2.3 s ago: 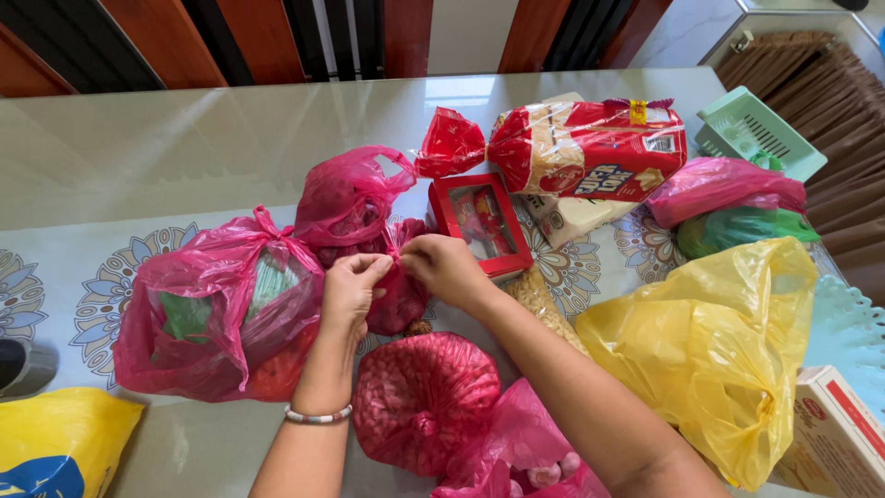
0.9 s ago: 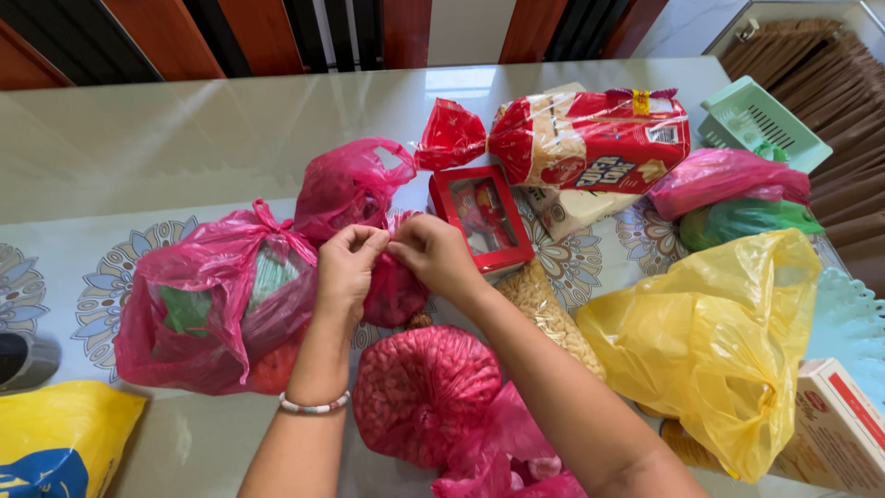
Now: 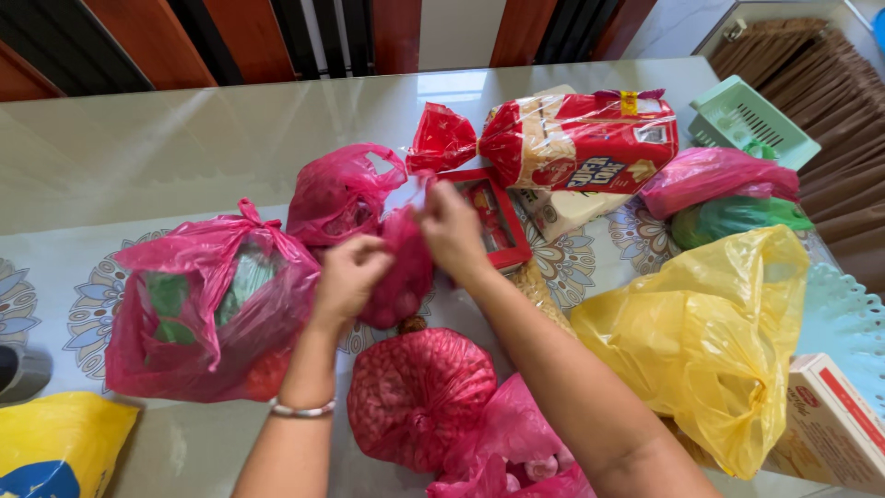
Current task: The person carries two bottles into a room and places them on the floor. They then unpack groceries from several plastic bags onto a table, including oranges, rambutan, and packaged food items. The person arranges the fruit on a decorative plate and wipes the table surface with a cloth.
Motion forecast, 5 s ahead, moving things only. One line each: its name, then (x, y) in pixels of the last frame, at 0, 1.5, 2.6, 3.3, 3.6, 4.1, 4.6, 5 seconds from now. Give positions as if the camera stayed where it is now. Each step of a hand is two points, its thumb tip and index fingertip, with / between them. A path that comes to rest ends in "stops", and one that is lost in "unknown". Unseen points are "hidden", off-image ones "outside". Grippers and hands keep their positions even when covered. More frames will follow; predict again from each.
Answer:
small pink plastic bag of red onions: (401, 270) (399, 312) (395, 322) (435, 334) (420, 331) (407, 339) (414, 334) (414, 334)
pink plastic garlic bag: (512, 450) (510, 443) (527, 492) (525, 467) (536, 461) (525, 450) (524, 439) (516, 481)
handful of white garlic bulbs: hidden (484, 426) (388, 301) (430, 298) stops
white garlic bulb: hidden hidden hidden hidden hidden (427, 304) (377, 322) (377, 322)
left hand: (382, 249)/(373, 230) (470, 399)/(465, 397) (368, 340)/(369, 302) (399, 368)/(381, 318) (388, 367)/(368, 316) (391, 368)/(346, 322) (493, 480)/(484, 434) outside/(476, 481)
right hand: (411, 211)/(424, 211) (505, 423)/(494, 403) (395, 282)/(383, 286) (508, 474)/(494, 459) (489, 425)/(491, 426) (439, 350)/(458, 310) (528, 454)/(513, 439) (524, 490)/(479, 447)

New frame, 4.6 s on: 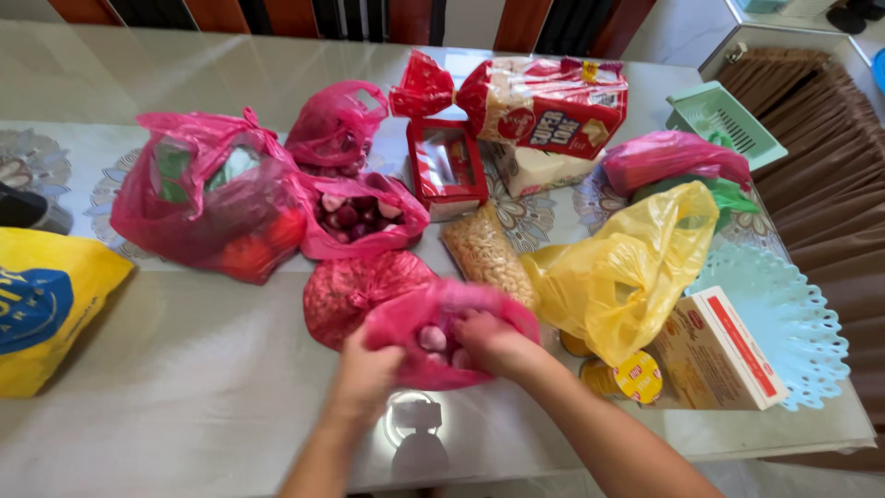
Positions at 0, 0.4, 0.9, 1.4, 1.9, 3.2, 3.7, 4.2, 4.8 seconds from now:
small pink plastic bag of red onions: (359, 217) (359, 217) (359, 217) (376, 202) (365, 227) (374, 218) (363, 217) stops
small pink plastic bag of red onions: (335, 130) (335, 130) (335, 130) (335, 130) (335, 130) (333, 159) (321, 137) (324, 154) (324, 154)
pink plastic garlic bag: (447, 335) (435, 373) (449, 359) (436, 346) (436, 346) (436, 346) (436, 346) (436, 346) (447, 355)
pair of white garlic bulbs: (436, 342) (436, 342) (431, 366) (420, 173) (379, 86) hidden hidden (331, 166) (331, 166)
left hand: (408, 350)/(409, 318) (386, 367)/(394, 350) (392, 336)/(406, 323) (367, 191)/(371, 194) (333, 202)/(331, 202) (347, 242)/(338, 232) (336, 233)/(334, 215) (388, 269)/(365, 263) (416, 320)/(407, 319)
right hand: (453, 358)/(443, 346) (445, 391)/(413, 350) (425, 351)/(426, 352) (442, 185)/(413, 193) (408, 107)/(390, 105) (370, 170)/(373, 153) (325, 166)/(342, 172) (432, 311)/(413, 312) (449, 358)/(439, 340)

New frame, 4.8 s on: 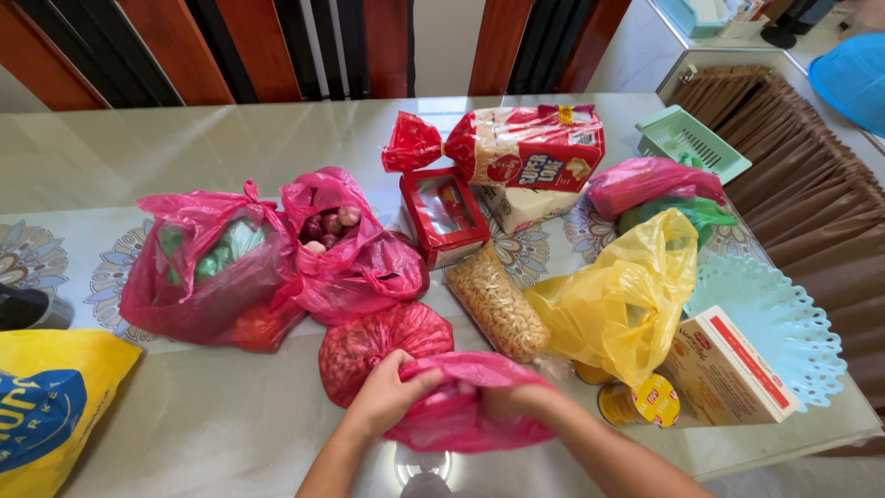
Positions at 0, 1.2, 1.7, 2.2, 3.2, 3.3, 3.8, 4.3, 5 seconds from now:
small pink plastic bag of red onions: (364, 279) (364, 279) (364, 279) (358, 275) (359, 262) (362, 266) (357, 229) (357, 229) (385, 249)
small pink plastic bag of red onions: (326, 217) (326, 217) (326, 217) (326, 217) (326, 217) (326, 217) (311, 204) (334, 222) (331, 215)
white garlic bulb: hidden (456, 419) (360, 264) (351, 275) (331, 300) (331, 300) hidden hidden hidden
pair of white garlic bulbs: hidden hidden (460, 354) (415, 284) (409, 276) stops
left hand: (434, 373)/(424, 372) (463, 433)/(458, 418) (345, 238)/(367, 255) (389, 344)/(387, 319) (333, 350)/(332, 359) (339, 362)/(337, 367) (322, 252)/(317, 250) (355, 337)/(359, 320) (343, 313)/(356, 304)
right hand: (470, 406)/(457, 388) (456, 400)/(449, 405) (436, 366)/(436, 360) (391, 273)/(379, 287) (434, 287)/(415, 247) (445, 306)/(414, 251) (331, 213)/(321, 208) (367, 149)/(350, 145) (413, 286)/(418, 288)

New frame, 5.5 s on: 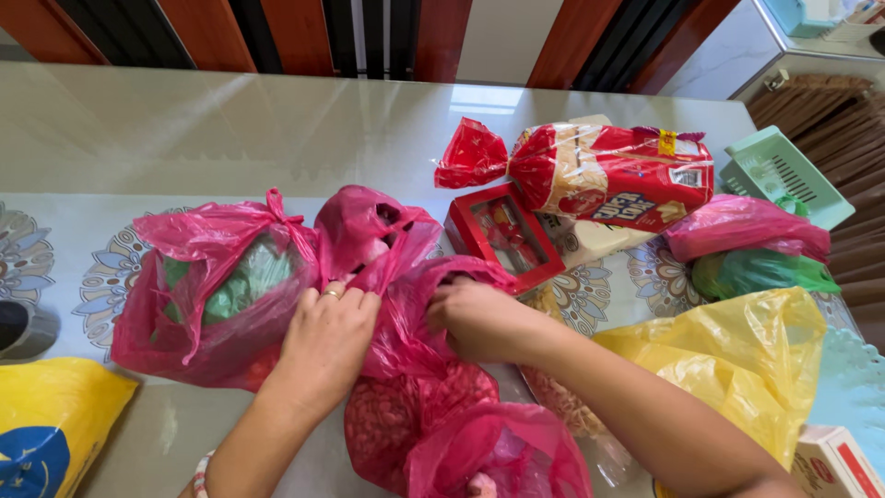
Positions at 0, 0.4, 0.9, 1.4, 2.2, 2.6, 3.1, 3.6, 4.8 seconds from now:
small pink plastic bag of red onions: (422, 315) (434, 332) (434, 332) (434, 332) (434, 332) (434, 332) (434, 332) (434, 332) (425, 382)
small pink plastic bag of red onions: (371, 242) (371, 248) (358, 226) (373, 251) (359, 228) (358, 249) (356, 248) (357, 240) (368, 229)
pink plastic garlic bag: (495, 454) (486, 456) (419, 288) (478, 415) (516, 458) stops
white garlic bulb: (480, 487) (488, 412) (500, 310) (512, 199) hidden hidden hidden hidden hidden
left hand: (356, 324)/(364, 313) (364, 332)/(369, 326) (341, 291)/(334, 292) (429, 457)/(449, 419) (347, 179)/(349, 190) (346, 215)/(328, 218) (344, 191)/(327, 192) (323, 199)/(321, 224) (331, 308)/(348, 291)
right hand: (458, 339)/(435, 338) outside (423, 301)/(426, 287) (514, 215)/(529, 205) (350, 300)/(343, 295) (342, 181)/(336, 189) (346, 173)/(355, 186) (380, 179)/(378, 178) (513, 314)/(496, 294)

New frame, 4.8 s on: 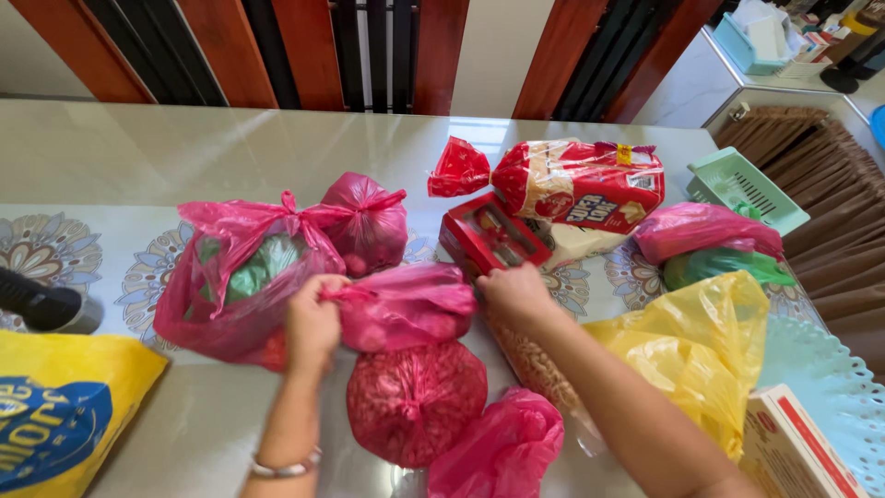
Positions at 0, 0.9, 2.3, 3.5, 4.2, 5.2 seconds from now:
small pink plastic bag of red onions: (404, 307) (424, 321) (379, 302) (401, 294) outside outside
yellow Savemore shopping bag: (66, 412) (66, 412) (66, 412) (66, 412) (66, 412) (25, 435)
left hand: (332, 294)/(347, 279) (380, 184)/(379, 193) (378, 244)/(367, 252) (260, 376)/(240, 351) outside outside
right hand: (494, 303)/(479, 287) (430, 305)/(434, 299) (391, 258)/(390, 252) (397, 247)/(397, 236) outside (9, 381)/(15, 364)

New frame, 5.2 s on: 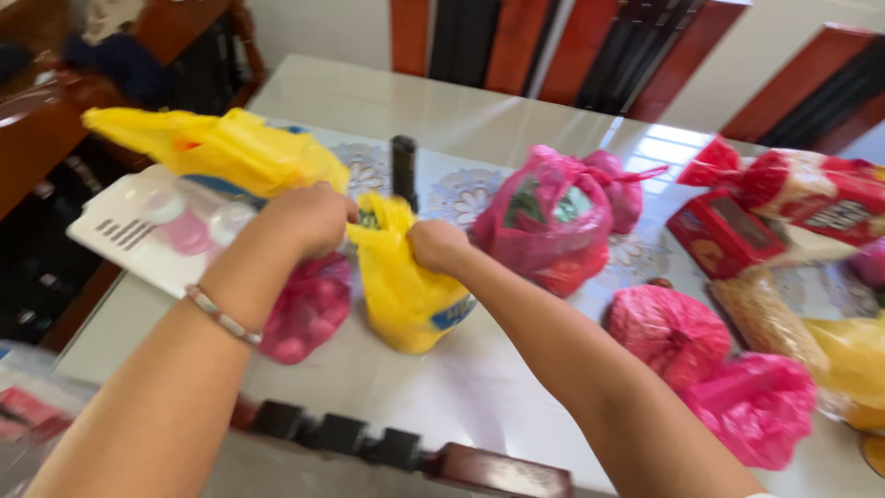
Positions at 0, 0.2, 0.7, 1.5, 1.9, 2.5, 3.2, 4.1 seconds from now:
pink plastic garlic bag: (750, 408) (750, 408) (750, 408) (830, 245) (721, 253) (516, 191) (431, 262) (431, 262)
yellow Savemore shopping bag: (408, 279) (412, 286) (435, 274) (435, 274) (435, 274) (395, 300) (412, 285) (396, 267)
left hand: (340, 241)/(356, 211) (408, 239)/(415, 194) (592, 251)/(583, 244) (705, 299)/(685, 267) (662, 272)/(671, 269) (348, 262)/(322, 235) (346, 234)/(323, 218) (569, 283)/(564, 274)
right hand: (409, 239)/(407, 231) (461, 209)/(463, 200) (694, 313)/(676, 296) (776, 299)/(767, 281) (679, 271)/(692, 238) (512, 211)/(497, 188) (447, 259)/(429, 247) (634, 287)/(627, 286)

